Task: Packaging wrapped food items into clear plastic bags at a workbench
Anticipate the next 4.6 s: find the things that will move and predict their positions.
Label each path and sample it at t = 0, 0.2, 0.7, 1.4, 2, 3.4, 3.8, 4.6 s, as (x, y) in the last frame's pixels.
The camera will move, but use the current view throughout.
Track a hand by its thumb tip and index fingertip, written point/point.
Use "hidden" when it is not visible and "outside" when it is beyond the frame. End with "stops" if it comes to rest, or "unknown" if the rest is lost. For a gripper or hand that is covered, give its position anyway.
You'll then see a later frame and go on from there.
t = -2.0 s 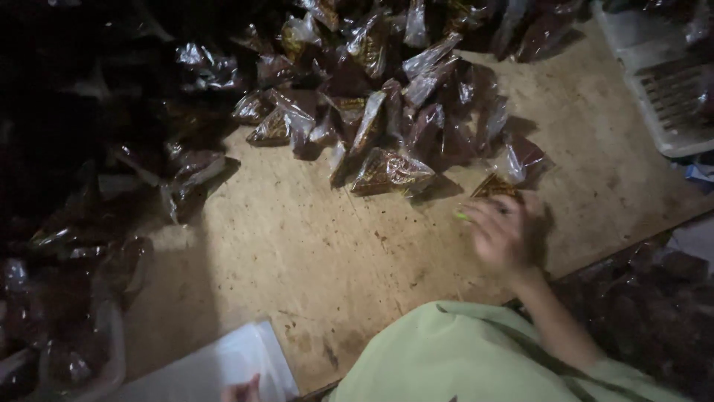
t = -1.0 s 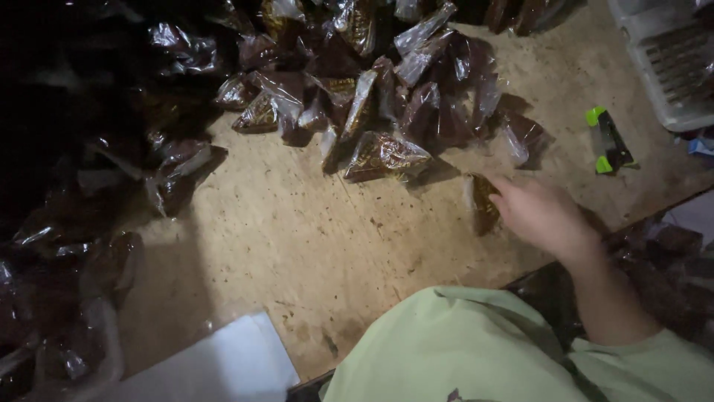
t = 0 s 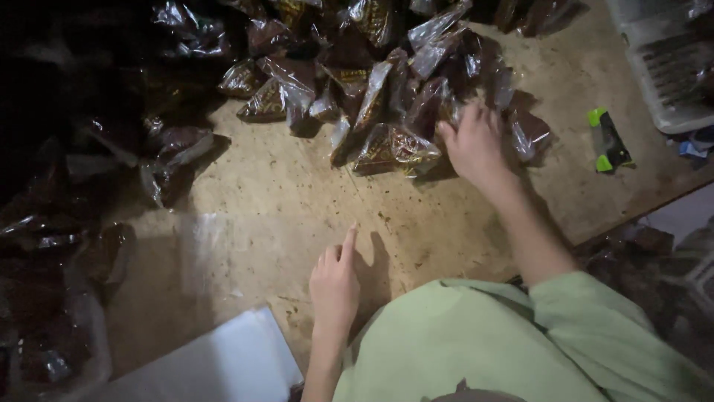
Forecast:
clear plastic bag: (262, 255) (272, 257) (270, 250) (273, 217) stops
wrapped brown triangular snack: (452, 109) (462, 170) (388, 278) (348, 243) (339, 239) (326, 235) (326, 235) (319, 223)
wrapped brown triangular snack: (411, 151) (411, 151) (411, 151) (411, 151) (410, 167) (416, 231) (455, 241) (367, 231)
left hand: (340, 267)/(352, 229) (349, 268)/(359, 252) (379, 278)/(353, 250) (365, 263)/(366, 243) (342, 253)/(335, 229) (421, 250)/(408, 217) (418, 277)/(387, 245) (360, 241)/(348, 216)
right hand: (441, 131)/(468, 107) (464, 186)/(481, 165) (392, 279)/(363, 255) (368, 265)/(370, 244) (406, 155)/(396, 158) (548, 262)/(527, 218) (453, 259)/(470, 235) (368, 246)/(376, 230)

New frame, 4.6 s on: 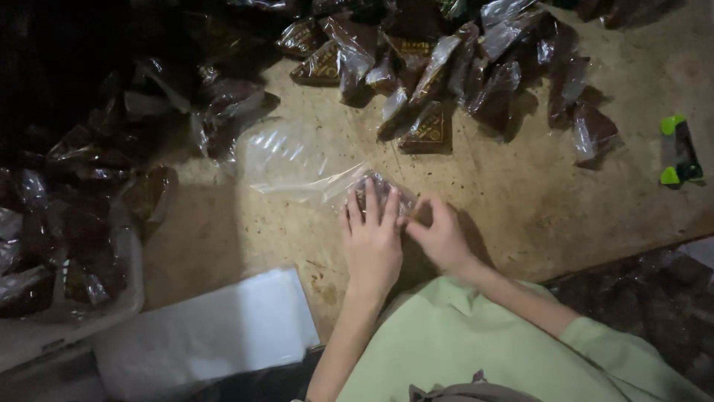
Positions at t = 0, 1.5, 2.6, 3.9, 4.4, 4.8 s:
clear plastic bag: (318, 176) (294, 163) (333, 147) (333, 151) (333, 151) (342, 160)
wrapped brown triangular snack: (366, 192) (330, 162) (341, 148) (324, 147) stops
wrapped brown triangular snack: (496, 96) (496, 96) (409, 188) hidden (368, 195) hidden
wrapped brown triangular snack: (393, 115) (393, 115) (393, 115) (397, 132) (455, 215) (436, 234)
wrapped brown triangular snack: (567, 92) (567, 92) (567, 92) (512, 105) (459, 198) (439, 226)
left hand: (402, 217)/(394, 190) (366, 184)/(358, 155) (380, 202)/(395, 176) (406, 155)/(389, 122) (463, 237)/(461, 248) (381, 208)/(385, 180)
right hand: (404, 225)/(415, 210) (472, 112)/(510, 94) (408, 182)/(399, 174) (508, 126)/(549, 111) (446, 226)/(471, 188) (444, 251)/(432, 231)

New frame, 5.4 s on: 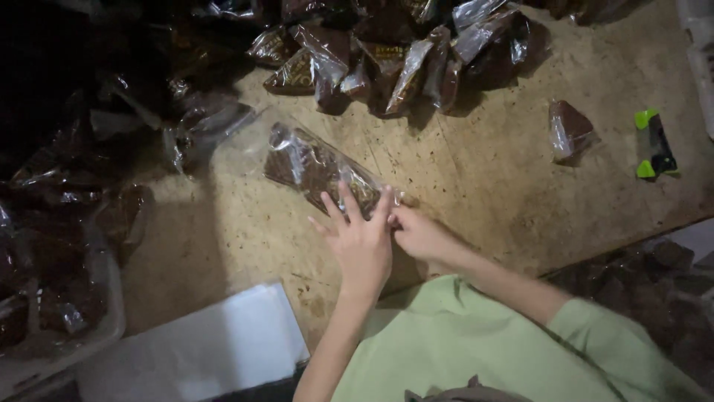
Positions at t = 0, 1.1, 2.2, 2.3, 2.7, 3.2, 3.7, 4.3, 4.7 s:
clear plastic bag: (312, 165) (311, 164) (306, 171) (306, 172) (305, 169) (306, 177) (304, 178) (353, 217) (391, 261)
wrapped brown triangular snack: (287, 156) (282, 155) (280, 155) (278, 156) (276, 154) (273, 160) (267, 163) (300, 173) hidden
wrapped brown triangular snack: (570, 131) (570, 131) (449, 226) (442, 227) (426, 229) (394, 204) (384, 205) hidden hidden
wrapped brown triangular snack: (408, 76) (617, 105) (435, 247) (431, 249) (420, 239) hidden hidden hidden hidden
left hand: (391, 217)/(388, 187) (360, 210)/(366, 172) (383, 218)/(365, 191) (383, 213)/(363, 189) (373, 190)/(367, 173) (371, 215)/(380, 196) (377, 209)/(379, 191) (461, 283)/(452, 250) (382, 228)/(378, 214)
right hand: (392, 227)/(386, 212) (607, 128)/(616, 106) (441, 266)/(425, 247) (443, 264)/(425, 246) (424, 244)/(411, 223) (392, 194)/(388, 181) (397, 227)/(385, 198) (380, 217)/(338, 192) (460, 389)/(387, 310)

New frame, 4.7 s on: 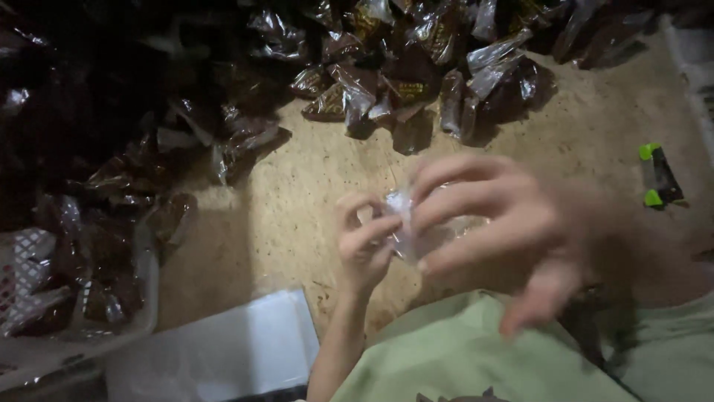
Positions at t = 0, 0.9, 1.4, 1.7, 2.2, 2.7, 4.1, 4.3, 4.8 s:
green and black stapler: (658, 175) (658, 175) (658, 175) (658, 175) (658, 175) (658, 175) (658, 175) (659, 166) (612, 283)
clear plastic bag: (415, 223) (486, 200) (518, 205) (536, 207) (475, 219) (477, 235) (469, 245) (466, 242) (479, 235)
left hand: (404, 224)/(401, 210) (466, 217)/(455, 219) (479, 214)/(464, 225) (491, 220)/(469, 242) (456, 176)/(451, 179) (476, 234)/(482, 229) (468, 250)/(456, 255) (461, 242)/(454, 235) (500, 249)/(493, 249)
right hand: (471, 327)/(411, 260) (548, 222)/(526, 200) (590, 170)/(622, 184) (527, 221)/(561, 172) (450, 240)/(454, 244) (484, 250)/(481, 236) (648, 153)/(635, 147) (649, 171)/(687, 157) (681, 307)/(632, 257)

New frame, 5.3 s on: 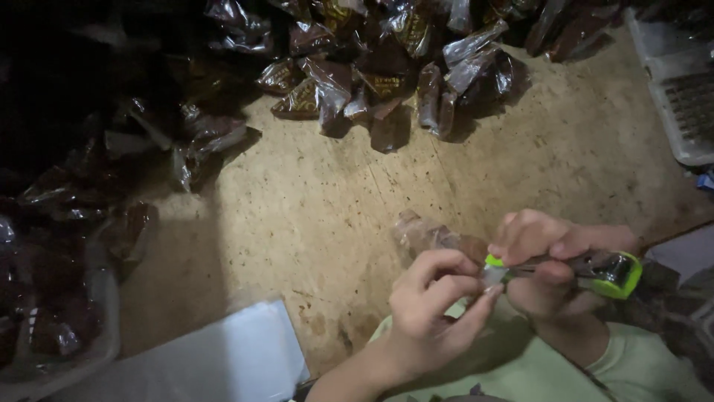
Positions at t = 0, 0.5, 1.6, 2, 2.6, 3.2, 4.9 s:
green and black stapler: (563, 271) (550, 261) (572, 159) stops
clear plastic bag: (444, 248) (435, 263) hidden hidden hidden hidden hidden
clear plastic bag: hidden hidden hidden hidden (187, 377) (196, 380) (197, 350)
wrapped brown triangular snack: (389, 127) (389, 127) (389, 127) (389, 127) (385, 141) (538, 148) hidden
wrapped brown triangular snack: (446, 115) (446, 115) (446, 115) (446, 115) (446, 115) (446, 115) (424, 127)
left hand: (495, 287)/(480, 288) (485, 318)/(468, 231) outside/(370, 364) outside (315, 360)/(296, 364) (288, 364)/(255, 362) (189, 374)/(197, 347)
right hand: (561, 278)/(564, 251) (606, 248)/(548, 246) unknown

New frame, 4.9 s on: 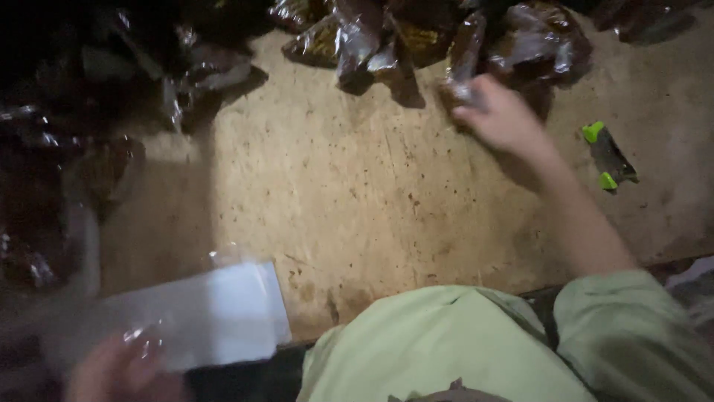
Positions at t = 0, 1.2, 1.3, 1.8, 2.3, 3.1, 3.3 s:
clear plastic bag: (178, 307) (206, 265) (201, 270) (201, 272) (186, 292) (207, 287) (224, 257)
wrapped brown triangular snack: (461, 98) (512, 50) (502, 52) (500, 90) (437, 139) (387, 267) (377, 249)
left hand: (168, 334)/(178, 307) (321, 272)/(321, 264) (322, 269)/(322, 265) (322, 275)/(324, 259) (322, 280)/(319, 282) (333, 274)/(333, 259) (347, 268)/(347, 249)
right hand: (455, 119)/(456, 103) (524, 64)/(495, 51) (511, 69)/(487, 49) (503, 61)/(510, 75) (411, 178)/(422, 131) (370, 268)/(360, 252) (364, 249)/(352, 213)

